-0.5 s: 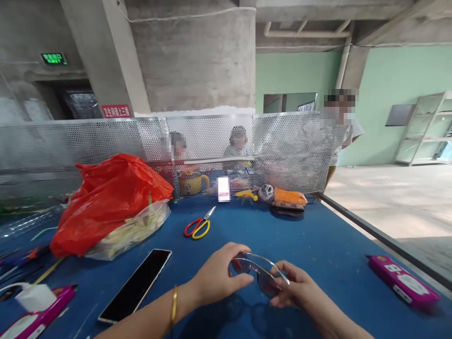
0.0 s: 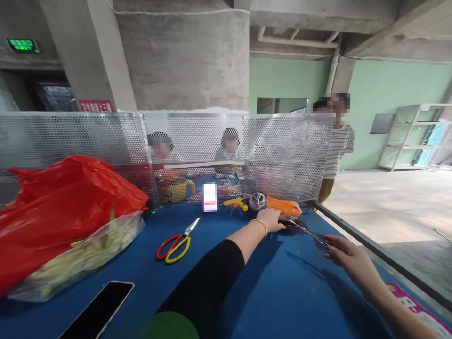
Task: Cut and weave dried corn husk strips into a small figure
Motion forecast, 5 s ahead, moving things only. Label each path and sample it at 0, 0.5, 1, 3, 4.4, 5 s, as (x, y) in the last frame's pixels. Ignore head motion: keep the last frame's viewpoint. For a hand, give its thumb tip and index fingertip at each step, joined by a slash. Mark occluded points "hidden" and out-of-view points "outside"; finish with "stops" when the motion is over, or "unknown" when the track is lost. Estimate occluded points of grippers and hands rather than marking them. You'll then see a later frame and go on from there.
sunglasses: (309, 234) (296, 238) (251, 253) hidden hidden hidden
brown checkered glasses case: (288, 223) (260, 242) (228, 265) (159, 216) stops
red plastic bag: (67, 209) (67, 209) (67, 209) (59, 211) (62, 237) (69, 241)
clear bag of corn husks: (81, 257) (81, 257) (81, 257) (93, 245) (35, 283) (35, 283)
left hand: (286, 227)/(281, 219) (259, 240)/(260, 240) (224, 262)/(230, 259) (101, 271)/(104, 266) (54, 223)/(73, 210) (41, 253)/(55, 249)
right hand: (327, 244)/(322, 239) (318, 247)/(310, 236) (269, 252)/(258, 245) (103, 190)/(121, 170) (136, 204)/(138, 206) unknown

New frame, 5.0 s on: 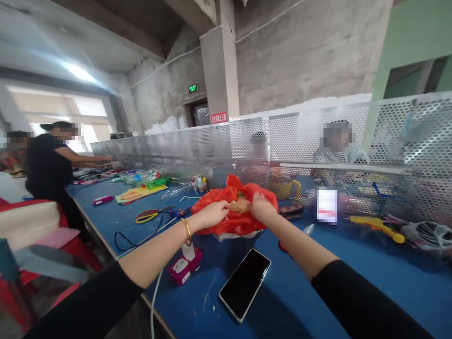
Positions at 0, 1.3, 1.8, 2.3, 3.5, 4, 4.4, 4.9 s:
red plastic bag: (233, 209) (238, 208) (238, 201) (232, 194) (223, 191) stops
clear bag of corn husks: (237, 234) (237, 234) (237, 234) (237, 234) (231, 221) (238, 227) stops
black smartphone: (245, 283) (245, 283) (245, 283) (245, 283) (245, 283) (250, 282) (223, 275) (215, 276)
red and yellow scissors: (297, 240) (297, 240) (297, 240) (297, 240) (297, 240) (297, 240) (302, 244) (307, 246)
bunch of corn husks: (240, 203) hidden hidden (248, 171) (368, 207) outside (288, 273) (262, 235)
left hand: (227, 212)/(231, 212) (219, 237)/(220, 242) (217, 211)/(213, 190) (233, 206)/(234, 205) (259, 219)/(255, 212) (259, 280)/(255, 252) (233, 263)/(230, 247) (286, 270)/(288, 261)

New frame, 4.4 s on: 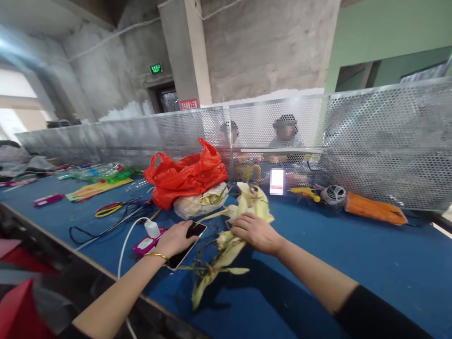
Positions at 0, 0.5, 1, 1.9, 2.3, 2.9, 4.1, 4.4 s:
red and yellow scissors: (252, 213) (254, 212) (261, 218) (307, 240) (325, 228) (333, 255) (330, 257) (335, 254)
bunch of corn husks: (237, 231) (219, 208) (218, 220) stops
narrow corn husk leaf: hidden hidden (241, 199) (295, 239) (292, 222) (290, 214) (296, 227) (292, 228)
left hand: (195, 233)/(193, 222) (235, 229)/(237, 223) (237, 213)/(237, 215) (287, 238)/(290, 233) (284, 219)/(284, 225) (289, 211)/(286, 219) (299, 234)/(297, 236) (292, 234)/(288, 235)
right hand: (235, 235)/(231, 235) (257, 210)/(256, 210) (266, 219)/(269, 214) (321, 249)/(313, 235) (323, 238)/(321, 218) (320, 259)/(318, 251) (319, 256)/(319, 256) (322, 250)/(325, 255)

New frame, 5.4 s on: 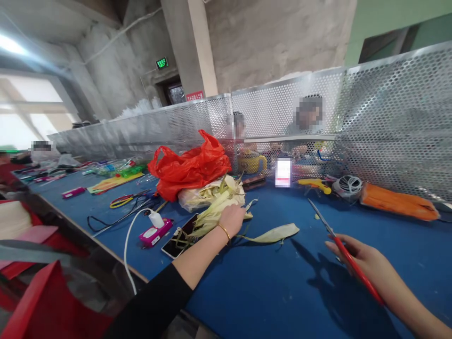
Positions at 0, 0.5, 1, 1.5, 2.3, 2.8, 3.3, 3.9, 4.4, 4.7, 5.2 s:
red and yellow scissors: hidden (353, 240) (362, 241) (350, 238) (349, 238) (349, 238) (349, 238) (379, 233) (392, 233) (356, 252) (352, 261)
wide corn husk leaf: (244, 214) (273, 200) (289, 217) (289, 220) (290, 228) (292, 229) (293, 231) (299, 218) (308, 223) (275, 232) (276, 239)
curled corn husk scrap: hidden hidden (317, 256) (317, 256) (317, 256) (317, 256) (317, 256) (333, 219) (336, 216) (314, 211) (314, 211)
left hand: (243, 215)/(246, 217) (281, 192)/(278, 195) (302, 203)/(298, 207) (306, 211)/(299, 207) (311, 225)/(307, 223) (313, 229)/(310, 226) (312, 230)/(308, 228) (321, 214)/(323, 218) (321, 212)/(328, 219) (285, 210)/(286, 213) (284, 215)/(284, 221)

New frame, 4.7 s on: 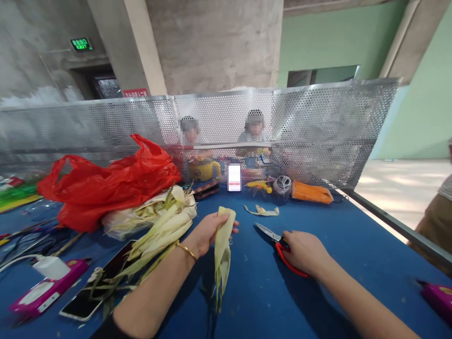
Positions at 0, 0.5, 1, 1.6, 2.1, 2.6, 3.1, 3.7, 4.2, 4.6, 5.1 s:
red and yellow scissors: (280, 246) (277, 255) stops
wide corn husk leaf: (223, 240) (224, 248) (220, 244) (233, 251) (233, 257) (246, 258) (258, 242) (267, 242) (258, 256) (254, 262) (253, 266)
grey spool of cord: (282, 186) (278, 183) (310, 182) (326, 228) (331, 232) stops
left hand: (232, 216)/(234, 218) (231, 221)/(232, 227) (224, 218)/(226, 220) (236, 223)/(239, 226) (240, 232)/(240, 232) (249, 238)/(247, 237) (255, 248)/(251, 255) (216, 230)/(211, 229) (259, 238)/(252, 235) (255, 232)/(250, 239) (255, 234)/(253, 243)
right hand: (283, 250)/(287, 245) (273, 182)/(282, 179) (304, 171)/(313, 176) (316, 212)/(337, 214) (325, 228)/(325, 211) (241, 238)/(245, 240) (261, 223)/(264, 226) (266, 220)/(264, 223) (259, 228)/(265, 237) (251, 234)/(257, 238) (252, 235)/(257, 242)

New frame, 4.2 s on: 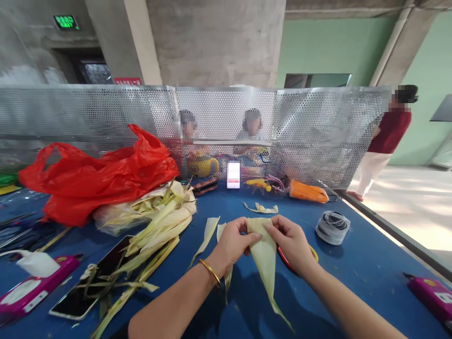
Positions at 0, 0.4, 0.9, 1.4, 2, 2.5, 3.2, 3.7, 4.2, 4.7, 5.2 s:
wide corn husk leaf: (264, 251) (260, 258) (258, 261) (259, 261) (258, 257) (257, 254) (253, 253) (252, 255) (236, 237) (255, 258) (259, 262)
left hand: (264, 234)/(257, 231) (261, 228)/(255, 235) (260, 230)/(257, 239) (260, 231)/(258, 239) (258, 227)/(258, 233) (261, 227)/(263, 234) (258, 227)/(259, 231) (255, 225)/(256, 232) (237, 214)/(238, 219) (269, 237)/(266, 241) (260, 229)/(259, 239)
right hand: (264, 224)/(269, 233) (257, 230)/(261, 234) (257, 231)/(261, 238) (259, 232)/(263, 239) (257, 229)/(261, 235) (260, 228)/(263, 231) (260, 230)/(265, 229) (259, 229)/(263, 233) (289, 233)/(285, 229) (258, 227)/(262, 231) (257, 233)/(263, 236)

